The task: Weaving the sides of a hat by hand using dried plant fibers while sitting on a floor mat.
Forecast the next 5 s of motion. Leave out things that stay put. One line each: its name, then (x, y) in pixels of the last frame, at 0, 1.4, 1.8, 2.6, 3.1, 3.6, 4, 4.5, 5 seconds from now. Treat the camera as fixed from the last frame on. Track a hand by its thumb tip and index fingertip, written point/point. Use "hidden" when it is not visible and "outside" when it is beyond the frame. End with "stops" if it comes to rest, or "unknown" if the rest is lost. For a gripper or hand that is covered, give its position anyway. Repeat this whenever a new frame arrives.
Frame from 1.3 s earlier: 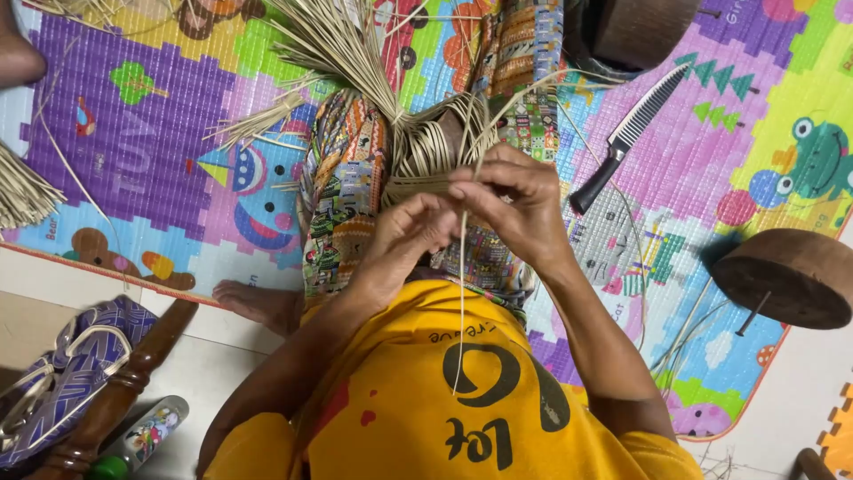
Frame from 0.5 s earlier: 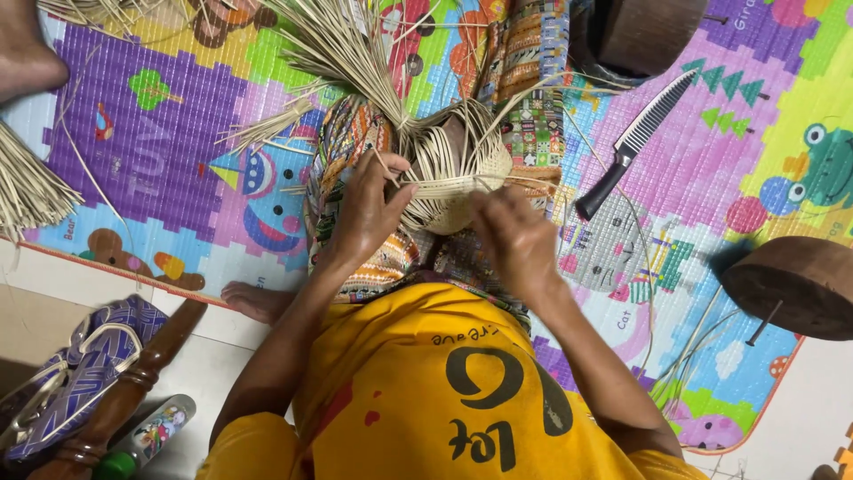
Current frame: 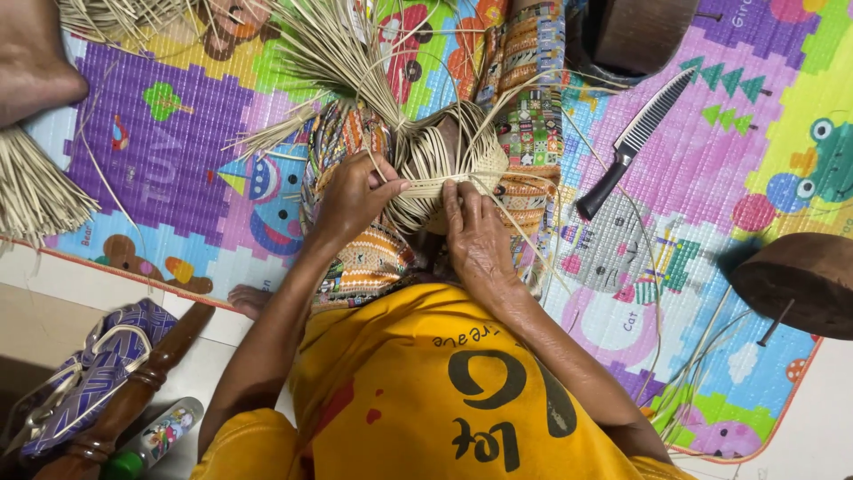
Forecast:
partly woven straw hat on wooden mold: (448, 171) (450, 165) (444, 164) (445, 166) (437, 167) (433, 170) (429, 173) (444, 170) (437, 172)
left hand: (402, 186)/(394, 182) (440, 169)/(454, 167) (439, 164)/(453, 169) (424, 170)/(446, 182) (435, 166)/(427, 157) (427, 166)/(419, 170) (382, 183)/(387, 191) (253, 147)/(264, 146) (278, 180)/(283, 179)
right hand: (460, 221)/(447, 179) (456, 223)/(441, 179) (455, 218)/(454, 172) (614, 326)/(602, 344) (481, 177)/(479, 155) (450, 189)/(441, 176) (435, 198)/(442, 178) (454, 194)/(455, 174) (446, 197)/(445, 186)

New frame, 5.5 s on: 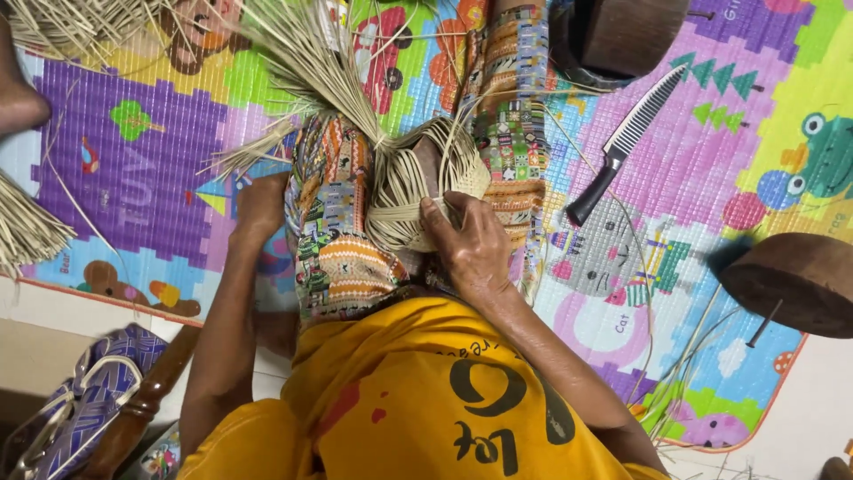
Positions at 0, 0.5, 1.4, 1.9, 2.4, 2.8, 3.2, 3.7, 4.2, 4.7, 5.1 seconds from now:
left hand: (281, 193)/(295, 190) (445, 148)/(426, 138) (423, 187)/(422, 180) (431, 193)/(428, 191) (436, 190)/(424, 193) (435, 198)/(424, 192) (435, 197)/(433, 195) (440, 195)/(431, 192) (439, 191)/(430, 178) (449, 178)/(442, 172) (466, 184)/(455, 174)
right hand: (431, 209)/(428, 199) (486, 234)/(503, 209) (438, 203)/(439, 197) (444, 200)/(445, 197) (452, 208)/(447, 197) (448, 186)/(445, 183) (452, 195)/(454, 189) (453, 187)/(453, 187) (445, 155)/(452, 163) (467, 212)/(473, 212) (535, 224)/(548, 221)

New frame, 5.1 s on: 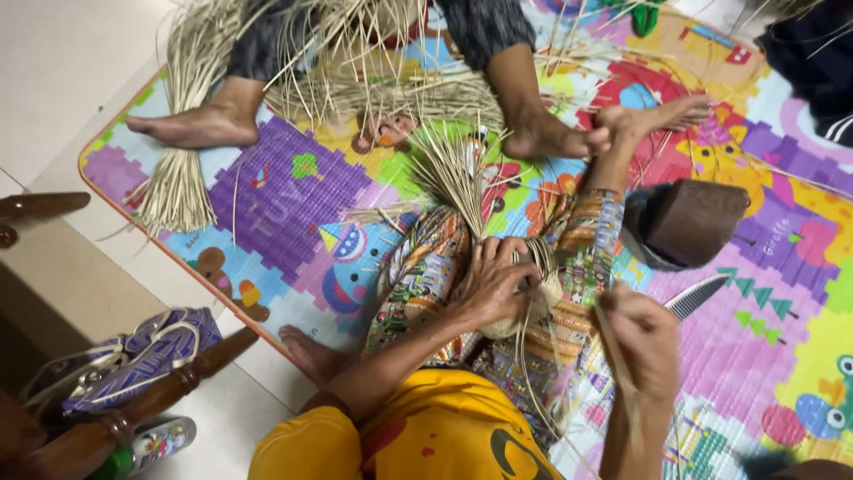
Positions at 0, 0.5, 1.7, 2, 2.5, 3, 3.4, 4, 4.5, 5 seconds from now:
left hand: (536, 291)/(531, 280) (536, 285)/(537, 287) (521, 261)/(517, 258) (510, 279)/(519, 272) (510, 308)/(520, 303) (509, 308)/(511, 305) (510, 294)/(525, 296) (512, 294)/(521, 291) (526, 288)/(520, 286) (529, 308)/(524, 302)
right hand: (602, 321)/(610, 325) (499, 343)/(493, 344) (520, 304)/(530, 288) (523, 306)/(521, 306) (536, 296)/(532, 291) (521, 297)/(528, 291) (526, 299)/(528, 297) (523, 296)/(523, 279) (524, 296)/(526, 284) (521, 280)/(522, 286)

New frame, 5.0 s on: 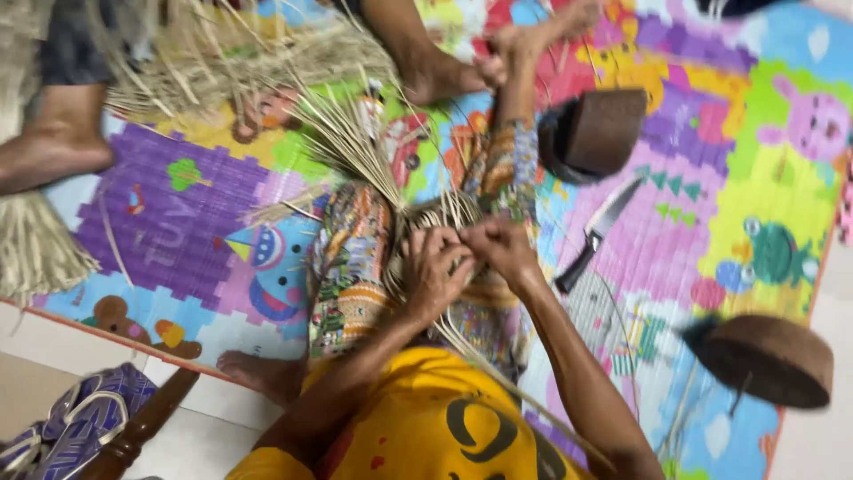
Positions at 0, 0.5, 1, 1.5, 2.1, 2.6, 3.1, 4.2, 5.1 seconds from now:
partly woven straw hat on wooden mold: (440, 248) (435, 254) (450, 237) (447, 237) (457, 234) (466, 236) (455, 236) (451, 237) (450, 225)
left hand: (474, 261)/(468, 257) (453, 271)/(456, 264) (454, 237)/(458, 222) (403, 245)/(398, 244) (395, 241)/(397, 244) (264, 177)/(261, 176) (301, 255)/(303, 248) (455, 189)/(451, 202) (539, 288)/(560, 279)
right hand: (461, 235)/(463, 239) (658, 179)/(647, 146) (484, 246)/(478, 240) (485, 252)/(475, 240) (406, 236)/(414, 244) (412, 240)/(424, 247) (392, 248)/(401, 254) (497, 298)/(500, 261) (520, 267)/(475, 230)

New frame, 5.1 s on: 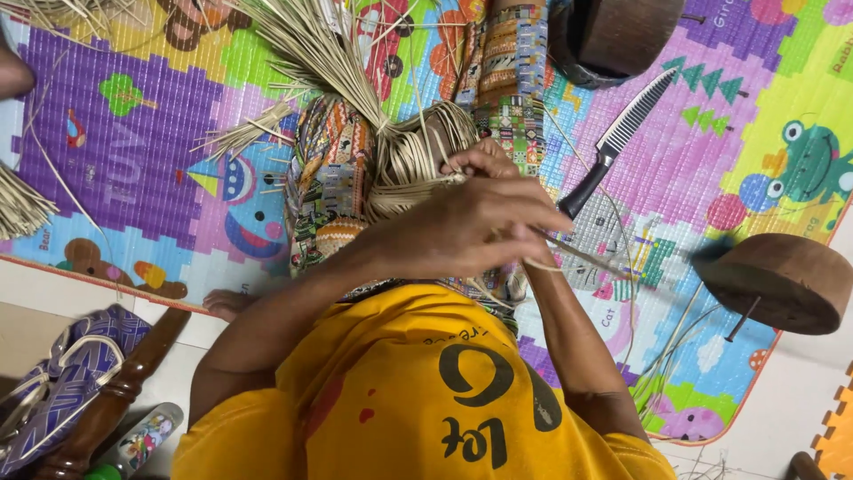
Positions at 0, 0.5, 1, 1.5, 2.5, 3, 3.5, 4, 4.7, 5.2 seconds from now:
partly woven straw hat on wooden mold: (426, 165) (430, 175) (432, 176) (426, 184) (421, 175) (422, 180) (419, 178) (417, 176) (421, 165) (420, 169)
left hand: (535, 243)/(562, 232) (431, 182)/(440, 178) (429, 185)/(450, 166) (484, 149)/(474, 154) (434, 121)/(432, 104) (453, 118)/(453, 118) (466, 98)/(464, 92) (456, 105)/(464, 108) (441, 145)/(438, 123) (473, 137)/(457, 151)
right hand: (513, 217)/(459, 167) (668, 182)/(639, 39) (586, 158)/(570, 140) (689, 194)/(654, 182) (445, 187)/(448, 171) (446, 197)/(455, 156) (446, 195)/(462, 161) (448, 189)/(462, 158) (445, 192)/(456, 160) (435, 189)/(462, 151)

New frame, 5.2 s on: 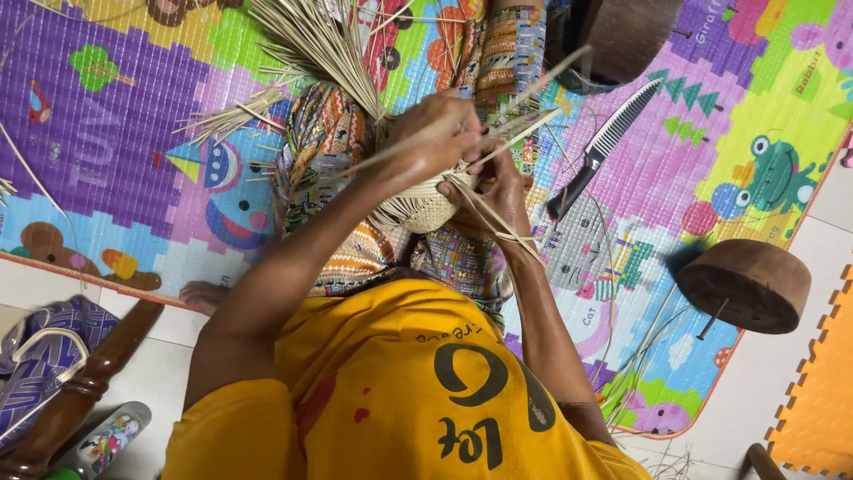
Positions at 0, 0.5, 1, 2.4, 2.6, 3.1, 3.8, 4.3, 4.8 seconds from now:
left hand: (478, 139)/(462, 152) (412, 169)/(425, 159) (437, 169)/(427, 163) (438, 172)/(436, 160) (435, 171)/(435, 161) (438, 170)/(445, 167) (439, 171)/(443, 166) (449, 174)/(447, 161) (454, 163)/(452, 158)
right hand: (439, 190)/(467, 152) (447, 172)/(453, 159) (450, 191)/(454, 185) (456, 166)/(456, 162) (458, 186)/(459, 163) (452, 180)/(459, 169) (460, 167)/(461, 159) (466, 166)/(470, 159) (463, 177)/(470, 164)

